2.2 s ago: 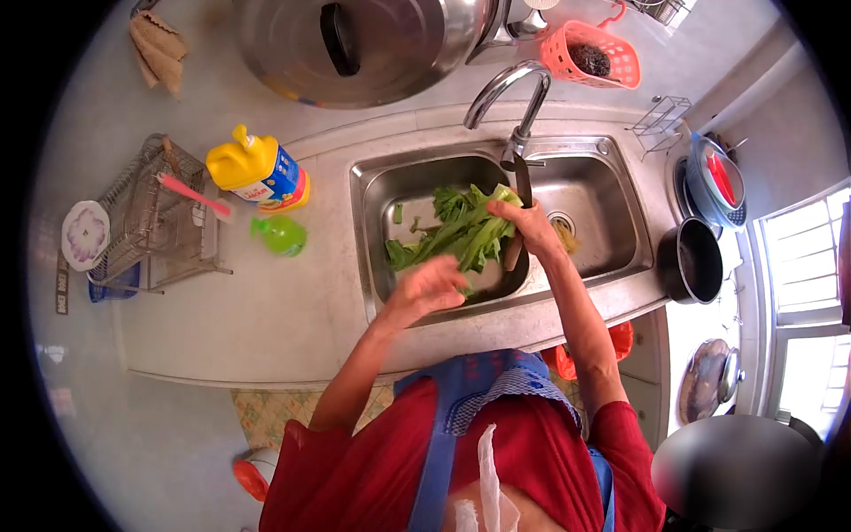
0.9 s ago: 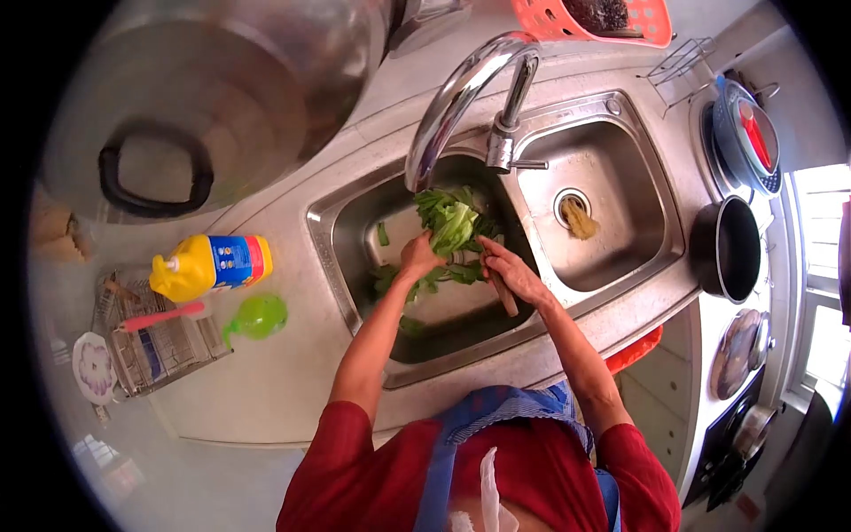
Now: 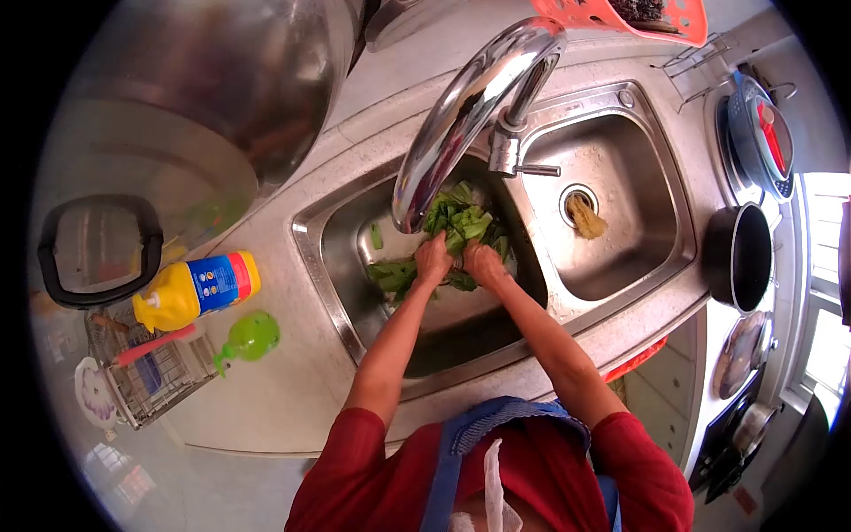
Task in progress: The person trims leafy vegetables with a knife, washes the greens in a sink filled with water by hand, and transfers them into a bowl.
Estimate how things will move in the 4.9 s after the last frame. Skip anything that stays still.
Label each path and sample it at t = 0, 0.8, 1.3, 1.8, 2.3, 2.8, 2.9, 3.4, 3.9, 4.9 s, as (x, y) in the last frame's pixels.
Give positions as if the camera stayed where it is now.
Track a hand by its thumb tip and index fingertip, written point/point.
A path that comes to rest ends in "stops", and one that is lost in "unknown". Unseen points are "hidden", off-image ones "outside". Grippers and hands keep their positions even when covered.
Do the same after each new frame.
leafy green vegetables: (452, 233) (441, 253) (444, 291) (441, 270) (453, 242) (455, 243) (456, 243) (458, 241) (457, 238) (449, 241)
knife with wooden handle: (476, 253) (490, 262) (483, 276) (480, 235) (484, 245) (480, 256) (478, 256) (472, 254) (469, 263) (488, 223)
left hand: (447, 253)/(445, 239) (451, 256)/(438, 222) (467, 326)/(441, 254) (469, 298)/(476, 289) (455, 251)/(449, 239) (454, 253)/(447, 244) (453, 256)/(445, 245) (454, 253)/(450, 247) (450, 248)/(444, 240) (464, 268)/(464, 261)
right hand: (469, 257)/(472, 248) (468, 274)/(474, 266) (466, 287)/(467, 267) (463, 241)/(466, 226) (491, 259)/(486, 237) (485, 266)/(483, 250) (482, 264)/(481, 249) (472, 252)/(472, 246) (473, 273)/(479, 268) (471, 233)/(474, 217)

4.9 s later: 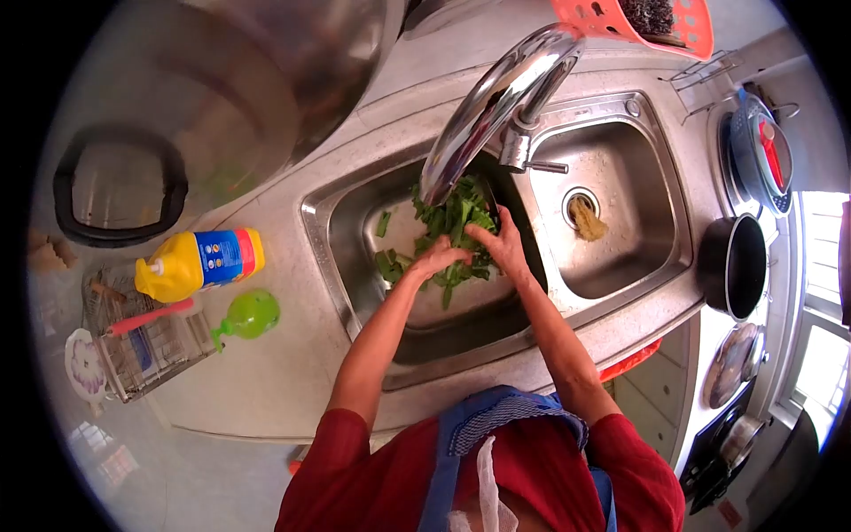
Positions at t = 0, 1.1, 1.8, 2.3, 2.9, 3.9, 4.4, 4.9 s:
leafy green vegetables: (456, 230) (457, 231) (443, 257) stops
knife with wooden handle: (495, 215) (483, 267) (548, 167) (527, 223) (497, 295) (676, 196) hidden hidden
chrome faucet: (505, 90) (505, 90) (505, 90) (533, 116) (543, 94) stops
left hand: (468, 259)/(468, 253) (447, 285)/(430, 260) (392, 305)/(381, 299) (501, 267)/(487, 204) (407, 263)/(422, 247) (461, 271)/(473, 268) (438, 315)/(445, 309) (446, 309)/(454, 305)
right hand: (478, 224)/(482, 209) (479, 276)/(486, 269) (558, 175)/(556, 168) (502, 229)/(494, 213) (482, 282)/(449, 271) (722, 182)/(695, 168) unknown

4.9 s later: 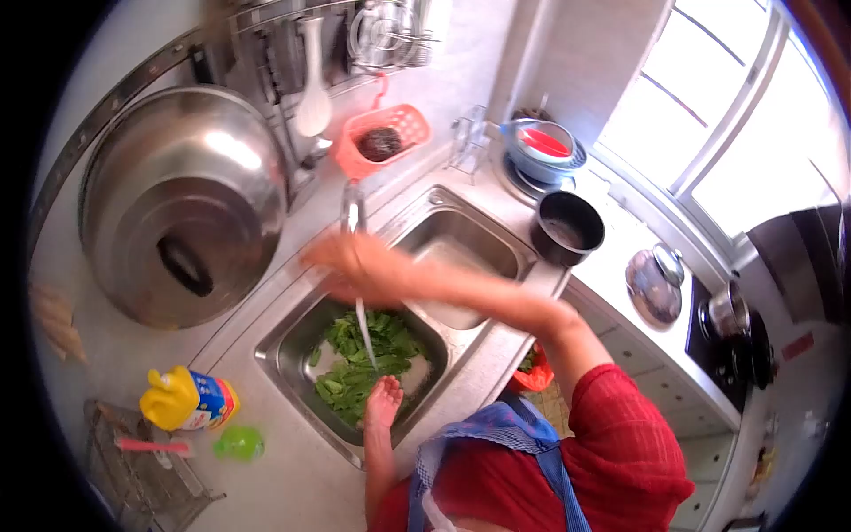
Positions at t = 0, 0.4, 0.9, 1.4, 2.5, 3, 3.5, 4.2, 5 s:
pale teal plastic bowl: (540, 154) (540, 154) (540, 154) (537, 163) (602, 165) (364, 357) (387, 373) (479, 276) (436, 271)
left hand: (380, 382)/(383, 377) (438, 379)/(429, 364) (533, 146)/(534, 127) (544, 132)/(535, 125) (537, 189)/(530, 171) (395, 439)/(386, 430) (373, 438)/(348, 426) (404, 370)/(388, 351) (368, 399)/(354, 398)
right hand: (328, 276)/(308, 263) (564, 242)/(559, 231) (580, 148)/(581, 146) (571, 145)/(572, 147) (639, 158)/(632, 147) (415, 315)/(403, 299) (428, 368)/(424, 375) (493, 283)/(481, 280) (408, 268)/(398, 260)

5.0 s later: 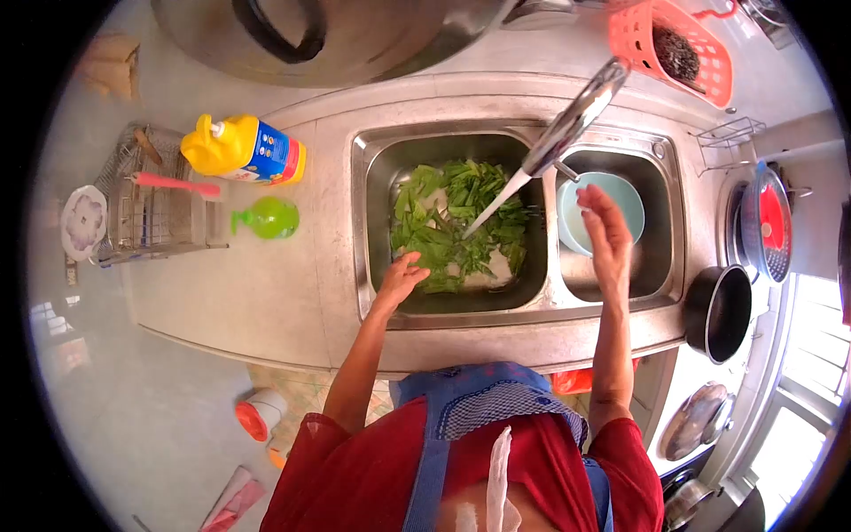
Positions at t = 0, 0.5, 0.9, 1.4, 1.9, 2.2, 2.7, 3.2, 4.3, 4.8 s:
left hand: (427, 269)/(417, 252) (424, 228)/(405, 205) (431, 240)/(437, 231) (430, 231)/(421, 219) (451, 244)/(441, 227) (433, 239)/(433, 228) (420, 215)/(414, 206) (441, 222)/(442, 221) (436, 222)/(433, 215) (434, 225)/(419, 214)
right hand: (593, 211)/(589, 189) (482, 176)/(493, 148) (455, 269)/(453, 243) (478, 182)/(485, 171) (470, 218)/(468, 209) (472, 220)/(482, 210) (482, 207)/(494, 201) (475, 223)/(486, 210) (464, 224)/(469, 209) (450, 229)/(454, 220)

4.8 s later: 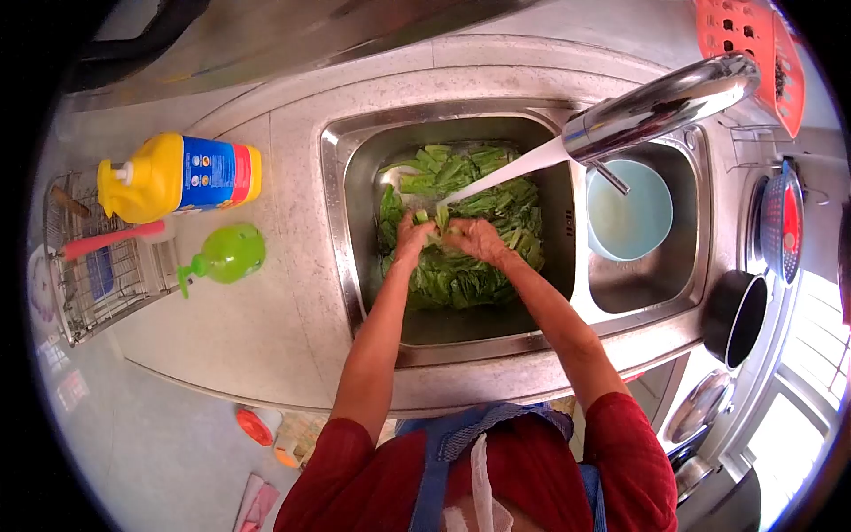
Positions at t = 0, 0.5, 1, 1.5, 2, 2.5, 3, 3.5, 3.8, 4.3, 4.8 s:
left hand: (432, 226)/(411, 211) (436, 225)/(424, 215) (436, 245)/(435, 235) (507, 250)/(503, 231) (456, 229)/(455, 219) (454, 234)/(450, 218) (445, 240)/(448, 227) (428, 230)/(423, 224) (451, 250)/(436, 226) (459, 234)/(454, 232) (468, 220)/(464, 222)
right hand: (454, 233)/(456, 220) (454, 224)/(461, 216) (456, 259)/(462, 231) (636, 219)/(667, 200) (534, 231)/(534, 222) (493, 247)/(491, 230) (482, 251)/(473, 239) (483, 234)/(480, 221) (469, 253)/(477, 234) (481, 225)/(477, 222) (469, 236)/(476, 222)

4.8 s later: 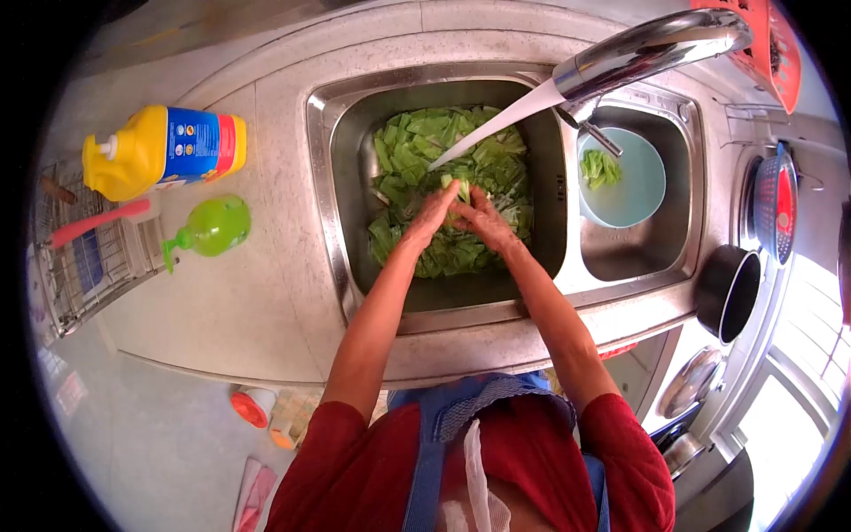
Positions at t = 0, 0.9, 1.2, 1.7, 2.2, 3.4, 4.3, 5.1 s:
left hand: (457, 183)/(453, 188) (442, 247)/(454, 231) (424, 257)/(432, 243) (455, 252)/(452, 231) (485, 182)/(488, 170) (458, 188)/(454, 177) (455, 200)/(456, 182) (430, 229)/(427, 194)
right hand: (458, 201)/(465, 187) (531, 219)/(518, 210) (489, 242)/(486, 240) (488, 228)/(489, 209) (474, 240)/(472, 225) (522, 203)/(520, 185) (480, 252)/(479, 237) (461, 235)/(468, 209)

